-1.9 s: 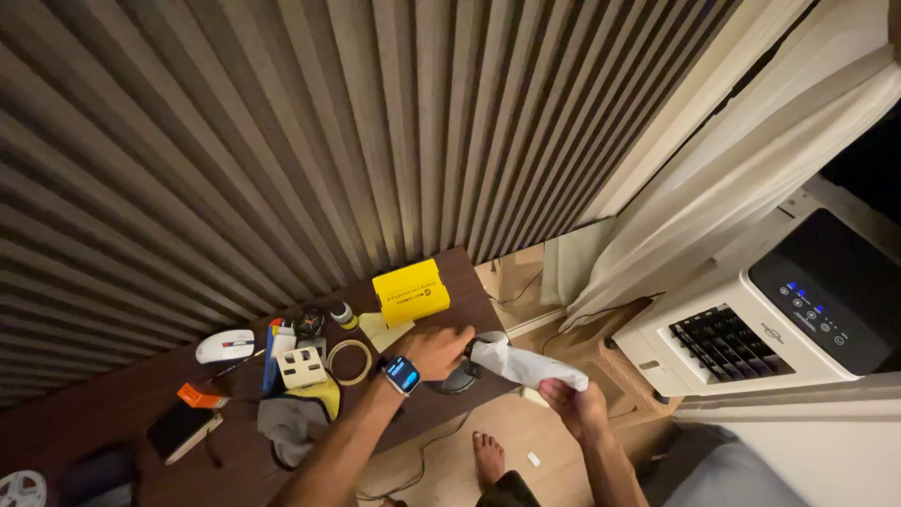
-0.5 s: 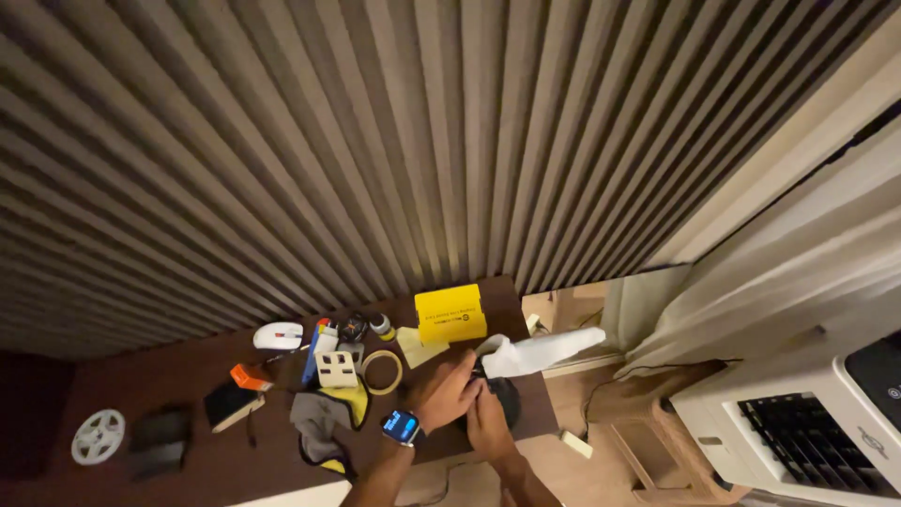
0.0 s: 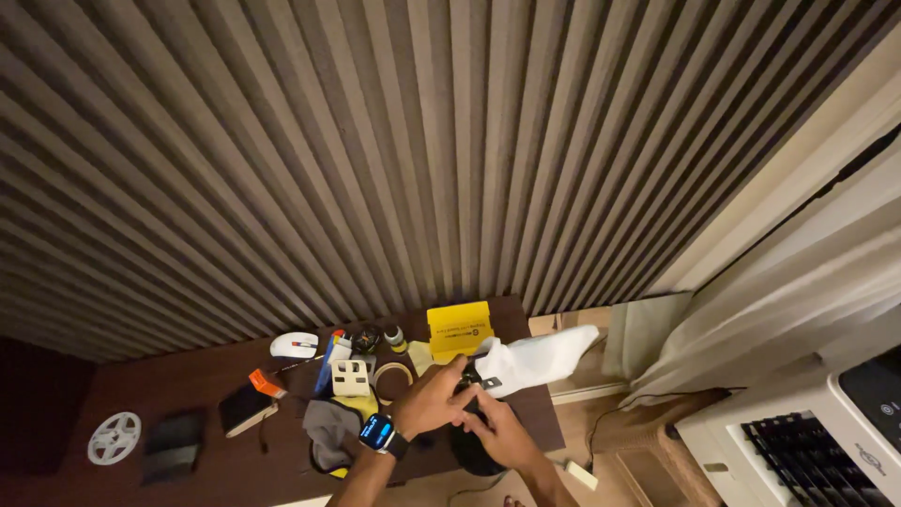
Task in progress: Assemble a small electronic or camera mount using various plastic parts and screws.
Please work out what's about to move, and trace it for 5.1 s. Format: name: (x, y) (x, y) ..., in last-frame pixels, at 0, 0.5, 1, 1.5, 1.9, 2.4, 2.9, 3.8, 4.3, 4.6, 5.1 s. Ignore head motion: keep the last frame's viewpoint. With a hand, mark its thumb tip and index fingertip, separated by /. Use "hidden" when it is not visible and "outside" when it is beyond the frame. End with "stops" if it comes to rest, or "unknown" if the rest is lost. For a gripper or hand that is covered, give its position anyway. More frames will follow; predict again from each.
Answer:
black round-base stand with white-wrapped light panel: (494, 377) (492, 365) (496, 350) (491, 343) (491, 348) (488, 352) (487, 352) (480, 348) (481, 347) (474, 340) (483, 345)
left hand: (476, 389)/(472, 370) (474, 396)/(465, 358) (472, 374)/(463, 344) (456, 367)/(453, 353) (455, 371)/(452, 352) (445, 366)/(451, 352) (443, 363)/(434, 331) (432, 355)/(439, 356) (419, 356)/(441, 359) (415, 348)/(440, 357) (424, 349)/(447, 362)
right hand: (465, 412)/(462, 397) (468, 412)/(467, 403) (535, 399)/(486, 378) (543, 375)/(469, 387) (530, 375)/(466, 393) (497, 398)/(470, 408) (483, 417)/(483, 390) (490, 404)/(481, 404) (565, 385)/(515, 363) (558, 399)/(522, 358) (532, 422)/(493, 427)

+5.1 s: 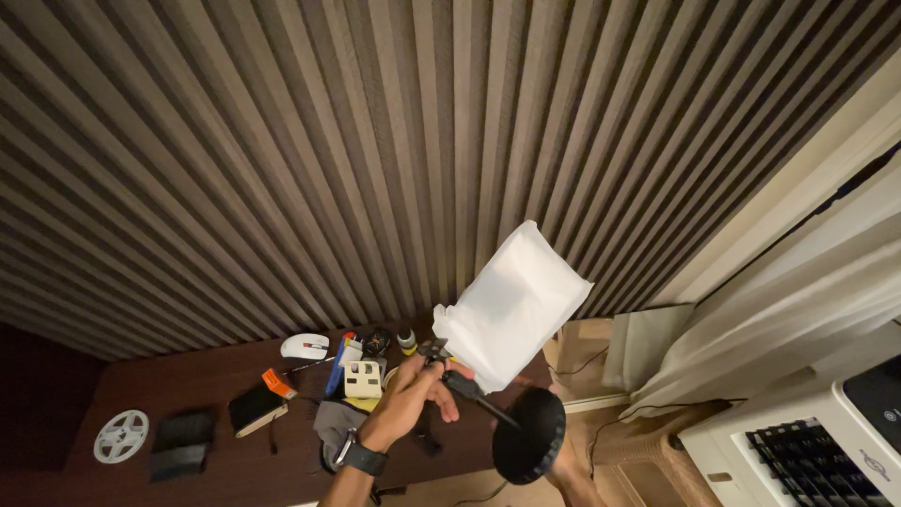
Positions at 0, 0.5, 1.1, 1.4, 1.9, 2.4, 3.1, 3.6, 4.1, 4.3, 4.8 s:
black round-base stand with white-wrapped light panel: (491, 355) (487, 359) (472, 356) (472, 349) (469, 352) (462, 346) (459, 352) (461, 346) (454, 342) (454, 350) (446, 349)
left hand: (437, 356)/(459, 369) (434, 363)/(451, 372) (422, 362)/(433, 370) (423, 363)/(437, 365) (422, 366)/(434, 368) (417, 367)/(429, 372) (405, 368)/(419, 372) (414, 368)/(425, 376) (415, 367)/(432, 375) (401, 370)/(413, 376) (400, 370)/(414, 374)
right hand: (538, 433)/(498, 438) (540, 398)/(517, 408) (531, 406)/(515, 388) (503, 424)/(484, 430) (496, 422)/(486, 433) (513, 404)/(491, 409) (523, 407)/(516, 402) (511, 424)/(502, 435) (511, 398)/(480, 414) (531, 389)/(501, 396) (525, 441)/(526, 354)

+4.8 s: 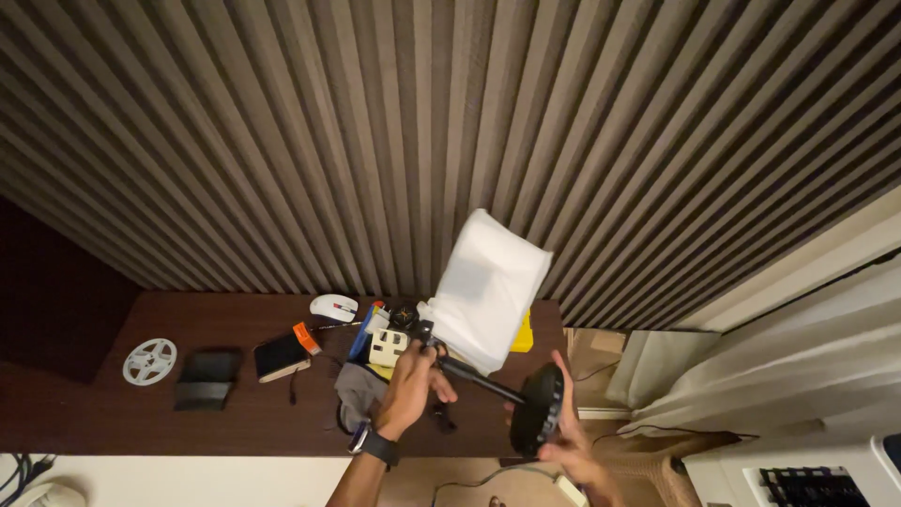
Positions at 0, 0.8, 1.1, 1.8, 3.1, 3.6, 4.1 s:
left hand: (429, 348)/(441, 354) (424, 352)/(432, 353) (413, 354)/(428, 357) (417, 347)/(430, 356) (417, 340)/(430, 347) (415, 335)/(428, 343) (423, 337)/(431, 337)
right hand: (550, 442)/(558, 357) (556, 434)/(544, 370) (550, 406)/(485, 446) (543, 452)/(550, 376) (561, 393)/(491, 405) (560, 388)/(499, 402) (520, 393)/(475, 438)

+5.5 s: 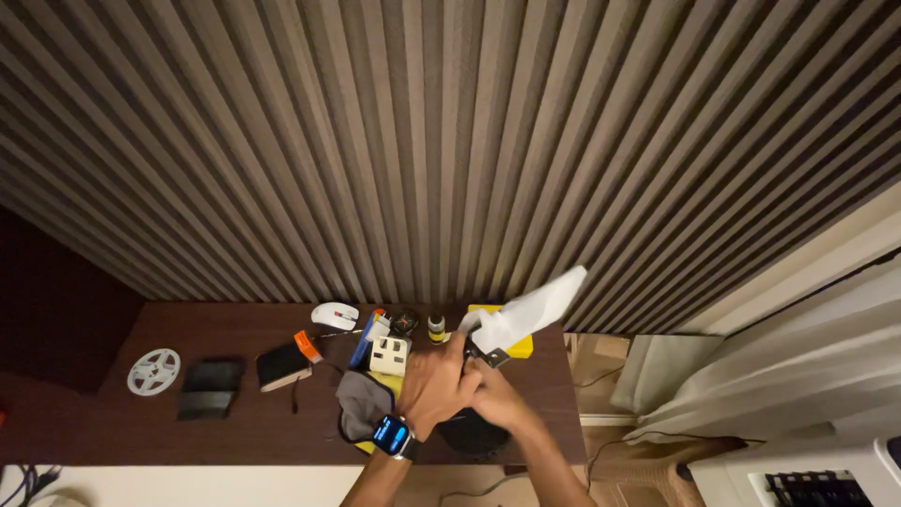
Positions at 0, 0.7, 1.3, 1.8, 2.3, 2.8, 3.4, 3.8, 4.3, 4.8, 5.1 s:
black round-base stand with white-wrapped light panel: (496, 344) (488, 328) (494, 327) (500, 331) (521, 349) (516, 350) (517, 349) (517, 367) (520, 351) (528, 369) (527, 355)
left hand: (474, 367)/(461, 336) (478, 355)/(459, 336) (490, 354)/(470, 345) (486, 356)/(470, 344) (492, 372)/(483, 351) (491, 380)/(478, 357) (493, 373)/(483, 350) (489, 387)/(491, 346) (494, 378)/(483, 358) (502, 387)/(492, 362) (503, 378)/(495, 354)
right hand: (458, 388)/(455, 376) (441, 382)/(450, 358) (459, 368)/(468, 350) (451, 367)/(458, 362) (468, 381)/(463, 372) (472, 389)/(469, 390) (465, 375)/(470, 377) (470, 397)/(474, 387) (467, 383)/(478, 384) (476, 393)/(474, 382) (489, 396)/(493, 379)

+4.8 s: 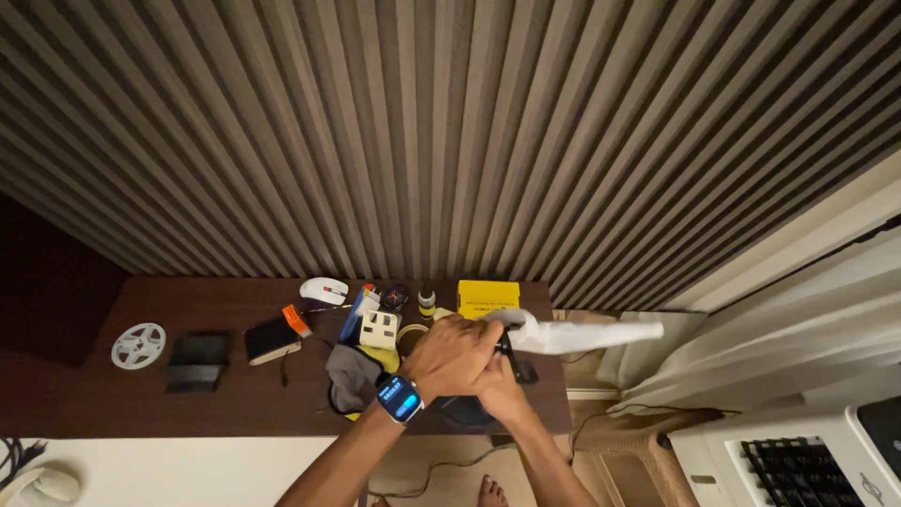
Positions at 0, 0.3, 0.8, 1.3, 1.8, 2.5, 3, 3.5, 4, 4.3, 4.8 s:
black round-base stand with white-wrapped light panel: (521, 345) (520, 331) (516, 360) (516, 363) (518, 358) stops
small black phone clamp: hidden hidden hidden hidden hidden (440, 374) (440, 374) (425, 394) (432, 399) (423, 354) (423, 320)
left hand: (496, 362)/(486, 338) (496, 354)/(488, 331) (488, 376)/(484, 358) (491, 380)/(488, 362) (499, 373)/(479, 336) (514, 381)/(505, 345) (506, 372)/(498, 335) (425, 404)/(416, 386) (428, 401)/(422, 387) (417, 369)/(409, 353) (424, 323)/(432, 312)
right hand: (469, 370)/(466, 359) (482, 372)/(486, 356) (486, 381)/(487, 372) (482, 386)/(488, 379) (629, 355)/(603, 340) (608, 332)/(580, 327) (617, 339)/(586, 329) (491, 415)/(493, 409) (434, 405)/(440, 395) (430, 386)/(438, 369) (446, 338)/(436, 326)

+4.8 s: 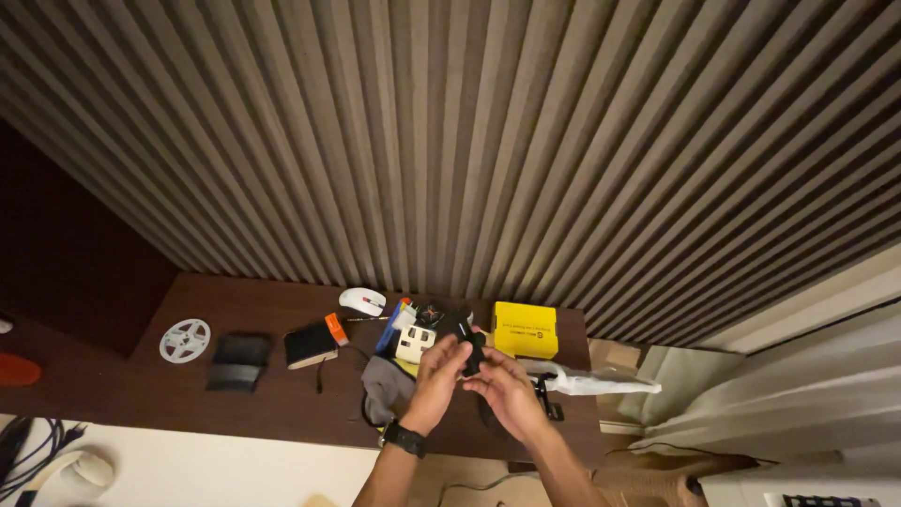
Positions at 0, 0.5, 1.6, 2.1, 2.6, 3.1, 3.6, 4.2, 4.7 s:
small black phone clamp: (469, 345) (474, 339) (478, 338) (479, 342) (478, 344) (478, 344) (468, 346) (458, 349) (449, 352)
left hand: (467, 347)/(474, 337) (472, 343)/(476, 341) (479, 349)/(484, 338) (481, 354)/(488, 337) (478, 355)/(484, 339) (480, 357)/(485, 340) (488, 334)/(490, 336) (463, 357)/(466, 343) (456, 361)/(459, 345)
right hand: (488, 365)/(478, 352) (489, 339)/(492, 339) (496, 344)/(500, 336) (497, 351)/(500, 332) (493, 365)/(491, 338) (496, 366)/(494, 344) (500, 336)/(501, 327) (500, 364)/(508, 332) (502, 359)/(509, 327)

